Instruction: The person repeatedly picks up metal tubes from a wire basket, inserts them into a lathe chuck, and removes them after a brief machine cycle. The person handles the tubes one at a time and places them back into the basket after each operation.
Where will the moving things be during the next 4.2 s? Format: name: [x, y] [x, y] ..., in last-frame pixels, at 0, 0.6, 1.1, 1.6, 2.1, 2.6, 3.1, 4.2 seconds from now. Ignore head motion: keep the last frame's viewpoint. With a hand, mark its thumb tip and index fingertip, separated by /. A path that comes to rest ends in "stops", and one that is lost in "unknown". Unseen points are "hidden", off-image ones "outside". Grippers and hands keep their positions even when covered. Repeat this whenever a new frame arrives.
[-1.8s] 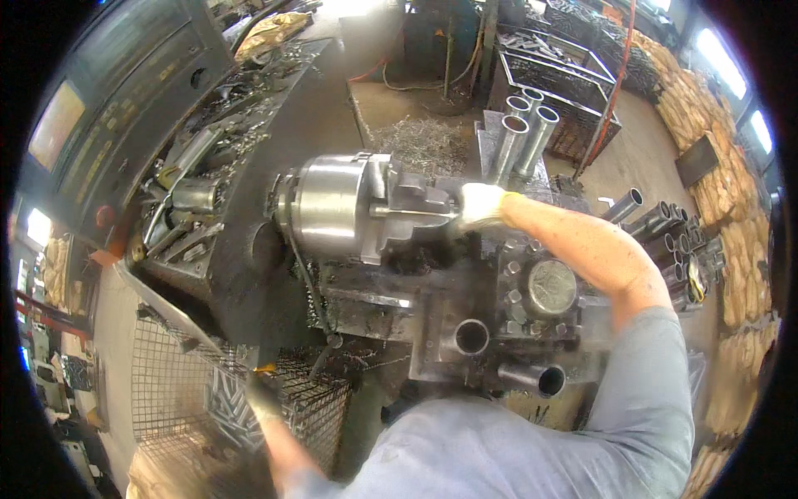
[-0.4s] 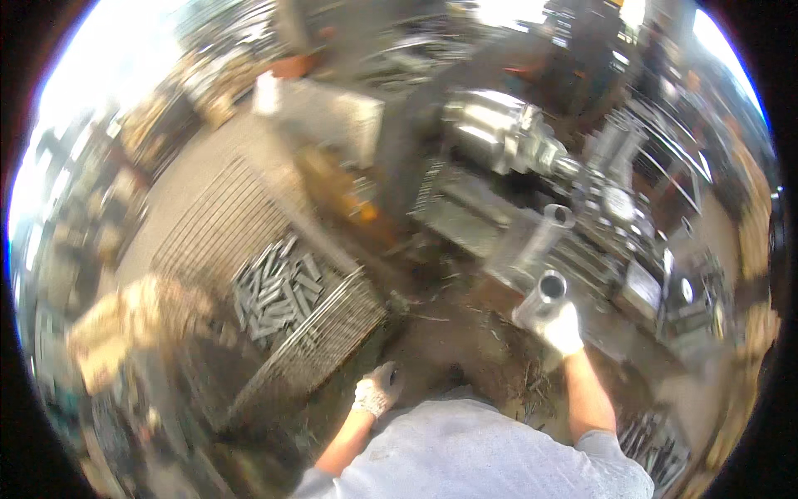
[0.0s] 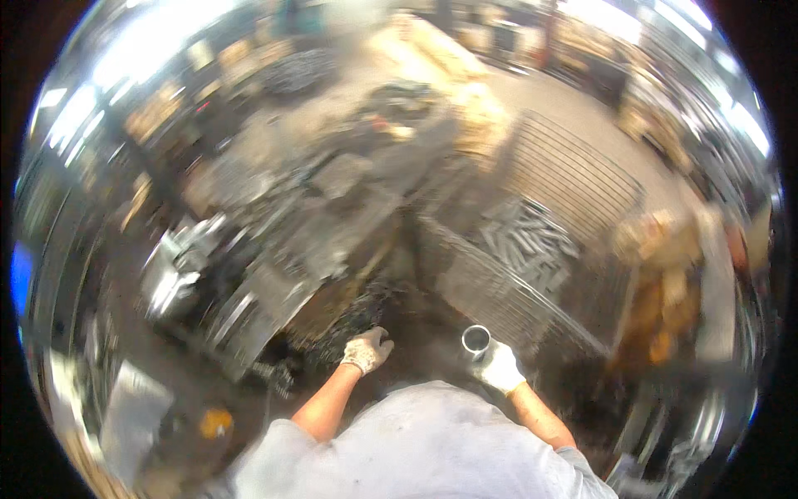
flared steel tube: [475, 346] [310, 229] [292, 214] [292, 214] [292, 214] [292, 214] [292, 214] [204, 269]
flared steel tube: hidden [209, 219] [209, 219] [209, 219] [216, 211] [215, 268] [399, 257] hidden
split steel sleeve half: hidden hidden hidden hidden hidden [229, 273] [281, 314] [214, 277]
split steel sleeve half: hidden hidden hidden hidden hidden hidden [286, 283] [231, 270]
left hand: [392, 343]/[384, 334] [233, 452]/[232, 460] [217, 350]/[208, 356] [168, 271]/[144, 257] [169, 266]/[145, 252] [243, 260]/[242, 255] [261, 310]/[275, 297] [189, 283]/[206, 264]
right hand: [460, 359]/[470, 343] [313, 256]/[318, 238] [225, 201]/[223, 198] [219, 192]/[224, 185] [241, 209]/[243, 202] [265, 267]/[246, 233] [444, 273]/[442, 255] [224, 299]/[235, 274]

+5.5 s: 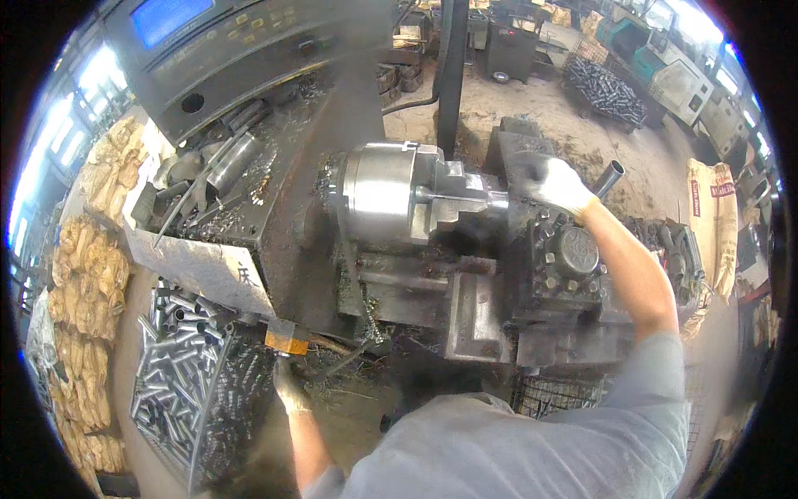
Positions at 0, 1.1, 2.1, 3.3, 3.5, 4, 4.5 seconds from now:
left hand: [277, 355]/[287, 350] [398, 456]/[387, 449] outside outside unknown
right hand: [522, 186]/[518, 157] [439, 396]/[430, 387] outside unknown

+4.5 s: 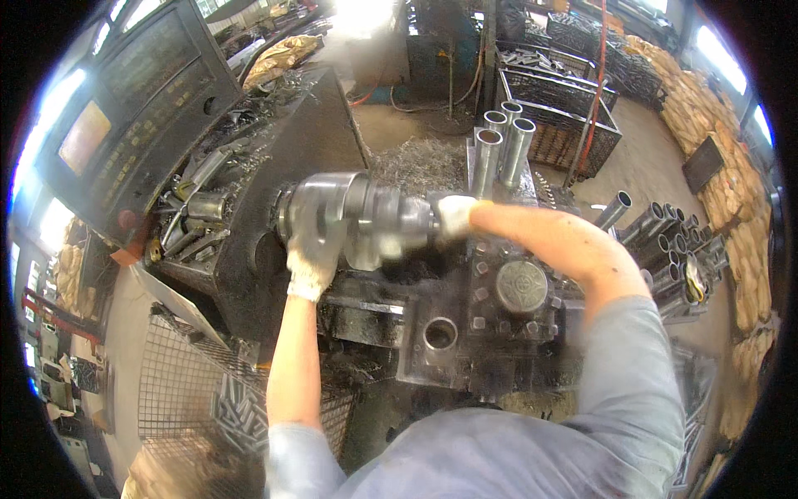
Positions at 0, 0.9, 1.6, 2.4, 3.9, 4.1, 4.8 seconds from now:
flared steel tube: [434, 221] [383, 392] [510, 378] stops
flared steel tube: [438, 338] [438, 338] [438, 338] [370, 351] [443, 225] stops
split steel sleeve half: hidden [399, 377] [396, 348] [367, 351] [403, 227] [403, 227] hidden
split steel sleeve half: hidden [405, 373] [430, 363] [397, 348] hidden hidden hidden
left hand: [338, 224]/[316, 194] [381, 369]/[403, 336] [421, 368]/[400, 331] [328, 326]/[369, 315] [239, 364]/[234, 360] [190, 304]/[172, 291] [383, 429]/[378, 423]
right hand: [441, 243]/[444, 225] [396, 408]/[400, 392] [478, 383]/[488, 372] [397, 373]/[411, 344] [562, 240]/[566, 214] [614, 295]/[620, 276] [535, 396]/[547, 364]

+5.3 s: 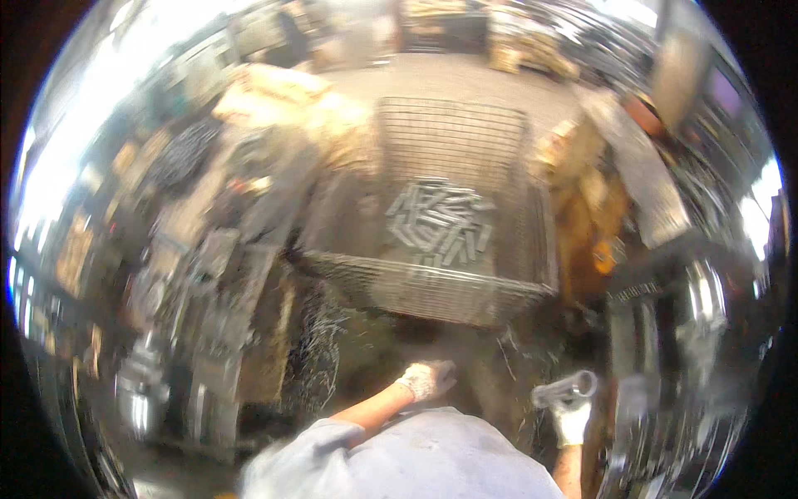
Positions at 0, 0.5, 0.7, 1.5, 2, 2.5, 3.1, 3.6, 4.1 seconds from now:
flared steel tube: [564, 390] [247, 343] [205, 318] [192, 316] stops
flared steel tube: hidden [148, 335] [148, 335] [148, 335] [148, 335] [147, 335] [142, 313] [197, 377] [313, 237]
split steel sleeve half: hidden hidden hidden hidden hidden hidden hidden [208, 377] [231, 399]
left hand: [451, 381]/[447, 371] [292, 421]/[293, 422] [279, 476]/[290, 473] outside [313, 471]/[315, 471] [273, 448]/[273, 450] [138, 383]/[115, 381] [203, 372]/[205, 367] [211, 399]/[217, 382]
right hand: [550, 391]/[559, 388] [281, 352]/[276, 342] [232, 334]/[232, 319] [137, 301]/[134, 298] [156, 269]/[158, 264] [159, 329]/[158, 324] [155, 284]/[153, 282] [233, 381]/[219, 352] [330, 251]/[328, 228]

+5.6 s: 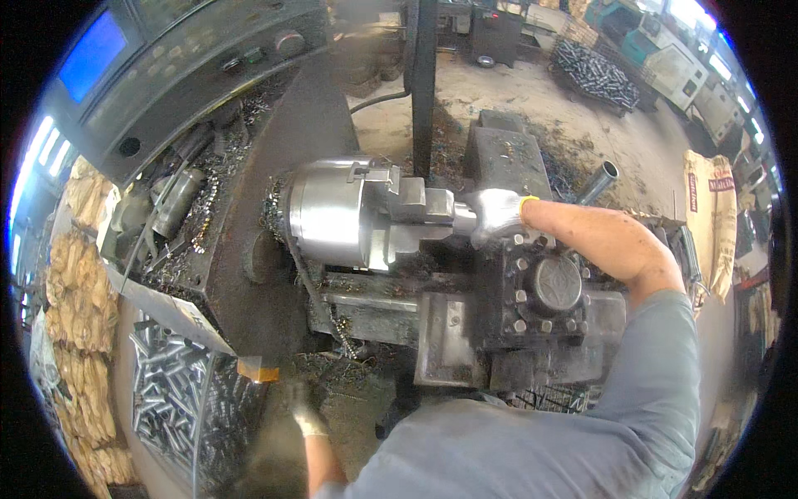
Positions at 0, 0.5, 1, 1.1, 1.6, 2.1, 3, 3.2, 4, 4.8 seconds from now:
flared steel tube: hidden hidden hidden hidden hidden hidden hidden hidden [161, 430] outside
left hand: [295, 381]/[303, 375] [252, 377]/[260, 371] [249, 147]/[218, 107] [255, 93]/[226, 53] [324, 446]/[311, 437] outside outside outside [174, 425]/[181, 424] outside
right hand: [479, 244]/[468, 216] [468, 229]/[456, 191] [447, 385]/[424, 351] [426, 409]/[400, 389] outside outside [251, 479]/[247, 472] [192, 416]/[187, 405] [172, 383]/[171, 376] [216, 495]/[213, 494]

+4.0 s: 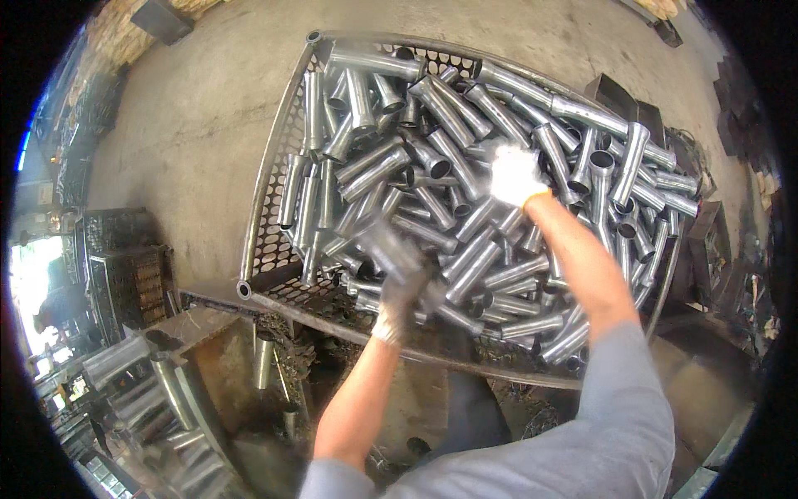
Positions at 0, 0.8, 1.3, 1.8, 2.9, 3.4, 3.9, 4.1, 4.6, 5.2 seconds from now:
flared steel tube: [397, 258] outside outside outside outside stops
flared steel tube: hidden [364, 479] outside outside outside outside outside outside outside outside
left hand: [428, 275]/[423, 264] outside outside outside outside outside outside outside outside outside
right hand: [490, 182]/[496, 166] [385, 473]/[370, 457] outside outside/[220, 494] outside outside outside outside outside outside

